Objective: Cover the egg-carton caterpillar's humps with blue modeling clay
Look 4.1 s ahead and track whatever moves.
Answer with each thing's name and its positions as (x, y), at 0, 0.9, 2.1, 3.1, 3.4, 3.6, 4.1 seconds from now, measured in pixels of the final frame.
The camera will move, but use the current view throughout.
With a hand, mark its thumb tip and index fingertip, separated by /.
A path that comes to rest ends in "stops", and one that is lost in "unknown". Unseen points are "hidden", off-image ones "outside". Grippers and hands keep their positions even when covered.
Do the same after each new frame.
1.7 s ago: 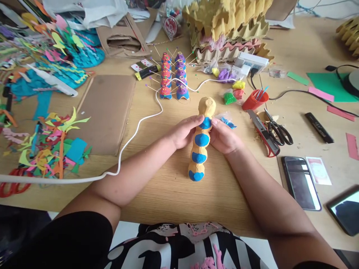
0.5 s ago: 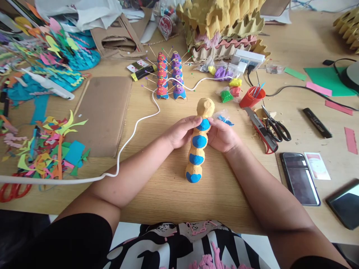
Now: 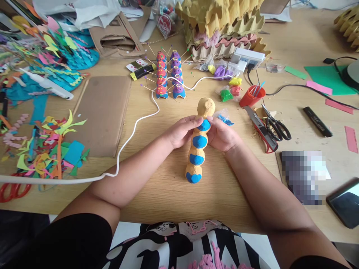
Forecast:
yellow egg-carton caterpillar with blue clay: (200, 141) (199, 141) (199, 140) (196, 136) (196, 133) (196, 134) (198, 136)
left hand: (204, 115)/(203, 124) (205, 117)/(204, 124) (205, 117)/(203, 125) (204, 114)/(204, 119) (194, 100)/(204, 113) (194, 100)/(203, 116) (196, 101)/(201, 117)
right hand: (204, 114)/(200, 122) (201, 116)/(202, 121) (207, 109)/(201, 121) (205, 112)/(201, 117) (202, 116)/(205, 108) (194, 123)/(204, 104) (198, 119)/(205, 107)

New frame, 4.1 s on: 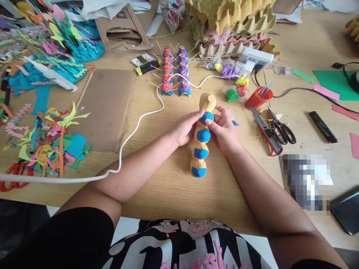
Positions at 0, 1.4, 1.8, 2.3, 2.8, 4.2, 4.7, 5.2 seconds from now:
left hand: (203, 100)/(207, 116) (211, 106)/(213, 116) (210, 106)/(211, 118) (212, 107)/(212, 120) (210, 108)/(213, 118) (206, 104)/(212, 116) (208, 106)/(211, 118) (210, 106)/(213, 117)
right hand: (205, 118)/(211, 106) (210, 112)/(214, 112) (215, 113)/(213, 112) (207, 117)/(212, 111) (212, 115)/(213, 111) (216, 111)/(213, 114) (215, 112)/(213, 113) (213, 114)/(214, 112)

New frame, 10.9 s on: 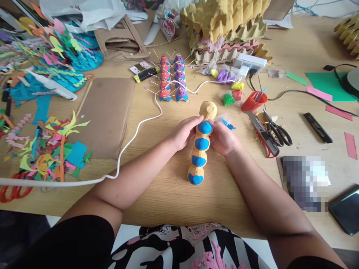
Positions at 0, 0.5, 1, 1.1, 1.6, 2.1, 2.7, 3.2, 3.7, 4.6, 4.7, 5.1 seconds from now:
yellow egg-carton caterpillar with blue clay: (202, 143) (201, 144) (201, 144) (200, 143) (198, 144) (201, 141) (201, 140) (201, 140) (201, 139) (198, 134) (199, 136) (201, 136)
right hand: (206, 118)/(205, 124) (207, 116)/(203, 123) (206, 118)/(204, 125) (206, 118)/(204, 126) (207, 120)/(205, 127) (213, 115)/(207, 124) (211, 116)/(204, 122) (214, 115)/(204, 121) (212, 119)/(205, 123) (205, 121)/(205, 125) (201, 125)/(205, 130) (201, 124)/(210, 133)

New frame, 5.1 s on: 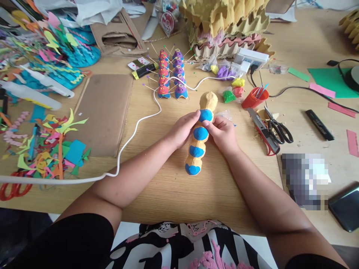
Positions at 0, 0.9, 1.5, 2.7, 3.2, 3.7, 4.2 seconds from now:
left hand: (200, 106)/(205, 121) (202, 110)/(205, 121) (209, 117)/(207, 103) (205, 113)/(210, 107) (206, 118)/(211, 106) (207, 117)/(210, 107) (205, 115)/(209, 107)
right hand: (201, 121)/(210, 130) (217, 108)/(207, 119) (218, 105)/(207, 113) (214, 106)/(208, 114) (219, 103)/(211, 115) (214, 105)/(211, 114) (216, 104)/(210, 114)

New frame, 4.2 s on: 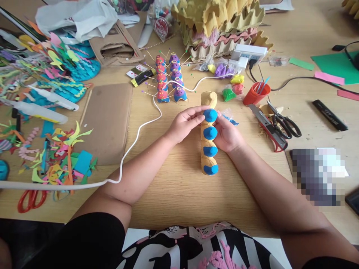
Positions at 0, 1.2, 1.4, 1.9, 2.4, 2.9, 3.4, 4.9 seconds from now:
yellow egg-carton caterpillar with blue clay: (209, 133) (206, 135) (204, 135) (206, 134) (205, 135) (210, 137) (209, 136) (203, 137)
left hand: (206, 116)/(209, 107) (202, 112)/(205, 109) (202, 112)/(203, 111) (193, 106)/(208, 109) (193, 111)/(207, 106) (203, 118)/(210, 111) (210, 126)/(211, 112) (202, 114)/(203, 111)
right hand: (216, 104)/(211, 115) (211, 108)/(207, 117) (211, 110)/(207, 118) (213, 108)/(208, 116) (213, 111)/(208, 118) stops

